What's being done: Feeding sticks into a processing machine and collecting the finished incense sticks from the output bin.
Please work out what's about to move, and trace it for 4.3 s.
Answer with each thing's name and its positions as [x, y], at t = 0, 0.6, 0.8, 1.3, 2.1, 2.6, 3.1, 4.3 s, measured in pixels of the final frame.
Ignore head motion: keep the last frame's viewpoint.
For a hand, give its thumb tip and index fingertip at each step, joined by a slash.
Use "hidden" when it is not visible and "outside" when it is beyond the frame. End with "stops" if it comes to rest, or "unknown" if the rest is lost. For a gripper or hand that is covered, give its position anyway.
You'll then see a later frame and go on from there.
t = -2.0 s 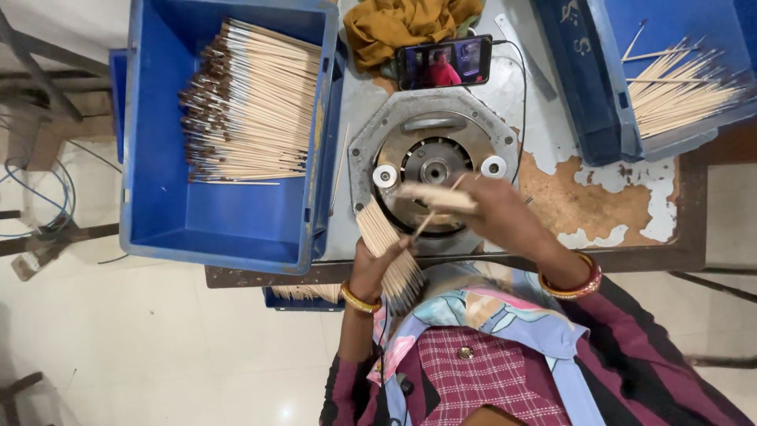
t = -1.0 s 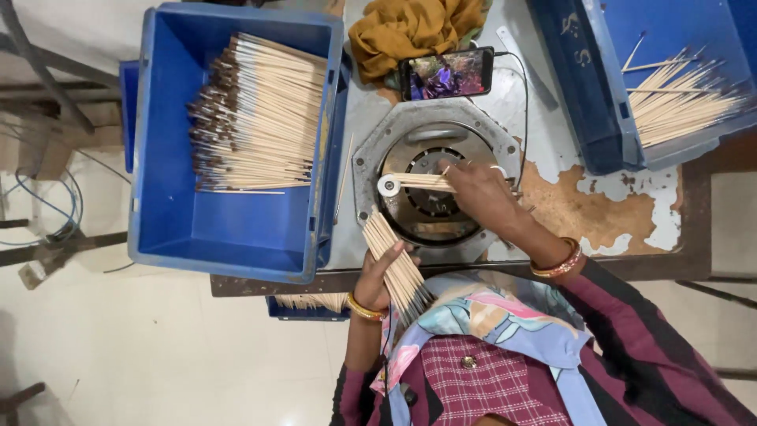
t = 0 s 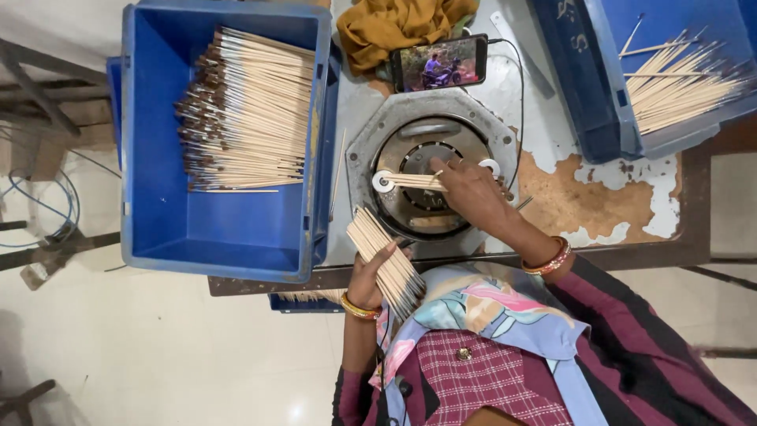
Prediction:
small bunch of wooden sticks: [441, 183] [460, 178] [443, 183] [435, 231] [434, 235] [440, 182] [461, 184] [446, 186]
left hand: [389, 248]/[394, 243] [400, 241]/[400, 236] [390, 243]/[392, 236] [411, 252]/[405, 234] [408, 254]/[405, 236] [389, 247]/[389, 237] [404, 242]/[401, 236] [392, 252]/[392, 244]
right hand: [447, 187]/[436, 163] [451, 186]/[447, 169] [450, 185]/[437, 160] [433, 243]/[427, 227] [430, 249]/[420, 230] [449, 179]/[436, 158] [451, 206]/[442, 185] [445, 182]/[437, 165]

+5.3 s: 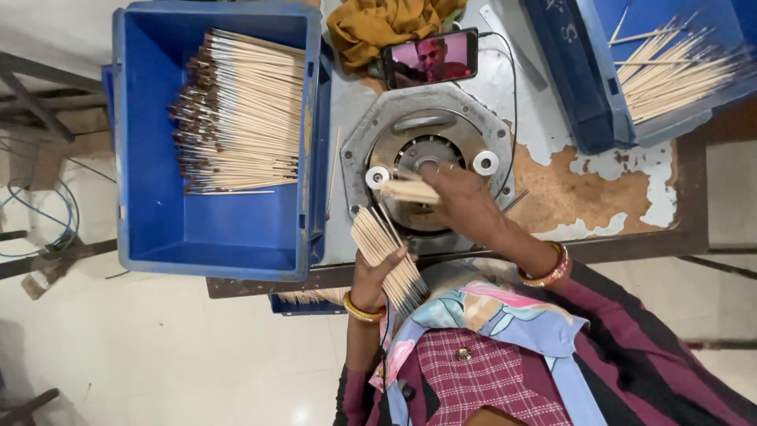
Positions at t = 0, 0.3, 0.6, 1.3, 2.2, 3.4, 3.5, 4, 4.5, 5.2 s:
large bundle of dark-tipped wooden sticks: [388, 258] [387, 248] [393, 251] [399, 259] [386, 260] [237, 162] [231, 157] [224, 193] [243, 204] [206, 199]
small bunch of wooden sticks: [431, 194] [452, 194] [447, 173] [444, 204] [454, 257] hidden hidden hidden hidden hidden
left hand: [402, 251]/[399, 239] [402, 240]/[401, 232] [400, 244]/[395, 233] [417, 260]/[409, 245] [395, 256]/[383, 229] [242, 145]/[250, 127] [238, 142]/[240, 128] [251, 192]/[246, 172] [266, 194]/[241, 181] [190, 177]/[196, 176]
right hand: [438, 190]/[422, 167] [437, 218]/[439, 200] [451, 178]/[437, 156] [424, 220]/[430, 214] [445, 267]/[431, 246] [654, 81]/[657, 84] [657, 84]/[661, 87] [657, 82]/[662, 83] [661, 83]/[660, 80] [652, 88]/[657, 87]

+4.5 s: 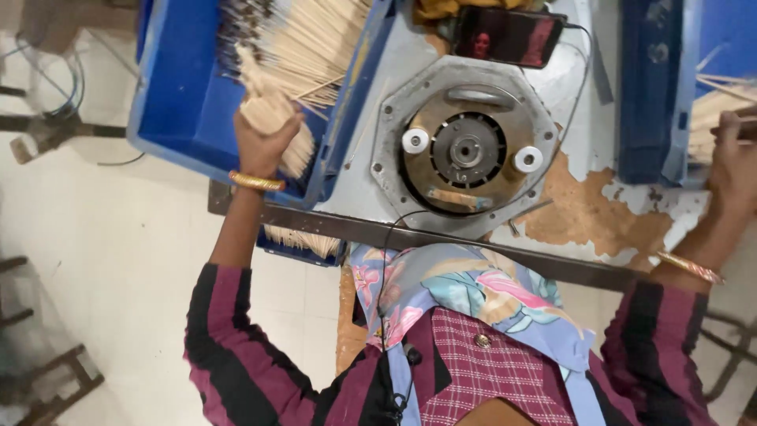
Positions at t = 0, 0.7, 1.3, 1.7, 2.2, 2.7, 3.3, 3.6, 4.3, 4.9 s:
large bundle of dark-tipped wooden sticks: [274, 118] [236, 102] [430, 240] [423, 243] [390, 216] [394, 234] [400, 218] [392, 235] [399, 236] [411, 229]
small bunch of wooden sticks: hidden hidden hidden hidden [503, 152] [494, 149] [527, 180] [481, 154] [482, 154] [474, 199]
left hand: [301, 116]/[279, 94] [226, 72]/[231, 74] [446, 219]/[449, 200] [433, 228]/[440, 202] [407, 205]/[396, 186] [395, 215]/[395, 198] [415, 205]/[407, 183] [397, 217]/[397, 206] [407, 218]/[406, 206] [431, 222]/[427, 192]
right hand: [730, 125]/[729, 122] [727, 124]/[734, 125] [417, 197]/[421, 182] [402, 207]/[396, 191] [533, 135]/[525, 142] [478, 158]/[473, 150] [499, 185]/[498, 174] [476, 160]/[475, 147] [486, 162]/[485, 138] [462, 206]/[466, 193]

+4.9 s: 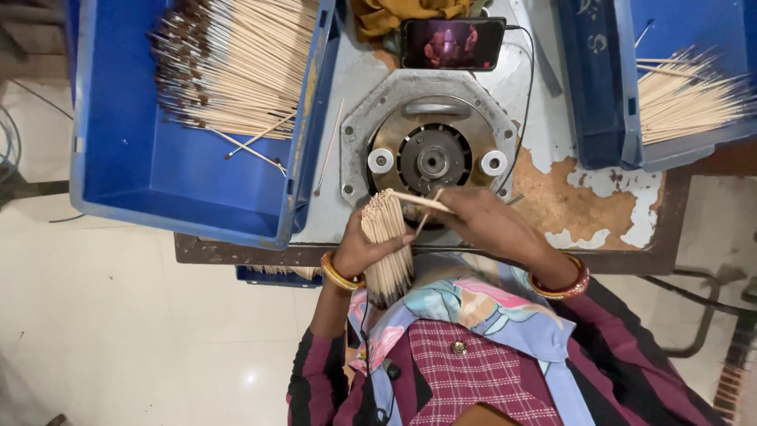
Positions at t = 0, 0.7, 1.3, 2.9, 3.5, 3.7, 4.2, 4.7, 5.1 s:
large bundle of dark-tipped wooden sticks: [387, 246] [374, 242] [369, 248] [377, 244] [361, 230] [361, 236] [364, 253] [366, 245] [368, 229]
small bunch of wooden sticks: [444, 207] [445, 179] [436, 162] [440, 162] [426, 158] [415, 157] [392, 214] [432, 163] [455, 162]
left hand: [406, 236]/[396, 206] [393, 227]/[383, 204] [378, 235]/[369, 217] [387, 233]/[382, 219] [371, 223]/[371, 213] unknown
right hand: [433, 217]/[435, 203] [426, 192]/[420, 179] [445, 169]/[438, 149] [450, 166]/[441, 145] [452, 167]/[444, 146] [443, 162]/[434, 144] [418, 220]/[413, 198] [440, 167]/[431, 147] [450, 179]/[441, 162]

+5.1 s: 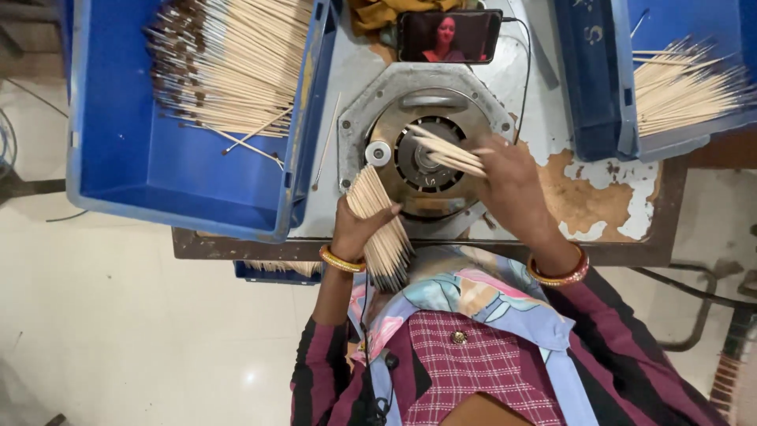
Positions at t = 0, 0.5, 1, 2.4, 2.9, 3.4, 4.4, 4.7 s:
small bunch of wooden sticks: [468, 162] [434, 192] [436, 166] [471, 158] [432, 187] [439, 157] [439, 157] [412, 209]
left hand: [399, 217]/[389, 199] [398, 227]/[389, 204] [381, 222]/[380, 211] [394, 221]/[389, 204] [392, 226]/[385, 207] [377, 213]/[378, 202] [380, 222]/[377, 210] [402, 227]/[393, 198]
right hand: [463, 179]/[454, 162] [428, 193]/[428, 173] [448, 165]/[441, 146] [459, 179]/[457, 161] [429, 191]/[423, 167] [451, 167]/[445, 142] [450, 158]/[441, 138] [422, 207]/[419, 186]

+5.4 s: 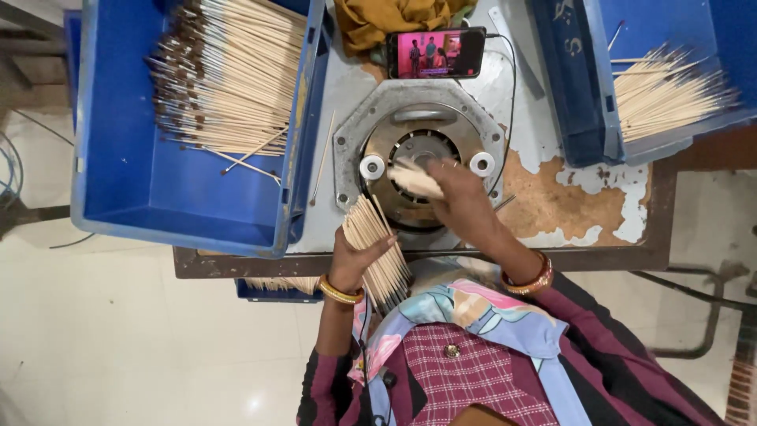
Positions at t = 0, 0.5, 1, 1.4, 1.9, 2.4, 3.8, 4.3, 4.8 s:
small bunch of wooden sticks: [428, 186] [432, 172] [420, 214] [430, 169] [459, 172] [427, 181] [432, 172] [456, 187] [434, 178]
left hand: [388, 239]/[381, 220] [377, 229]/[376, 220] [400, 235]/[390, 208] [377, 233]/[375, 224] [396, 229]/[387, 211] [387, 237]/[380, 221] [384, 236]/[381, 227] [399, 235]/[393, 218] [385, 243]/[381, 232]
right hand: [435, 190]/[426, 167] [443, 172]/[433, 150] [427, 222]/[419, 206] [439, 172]/[429, 151] [442, 188]/[445, 176] [431, 188]/[420, 163] [441, 177]/[430, 153] [441, 208]/[434, 183] [440, 183]/[428, 164]

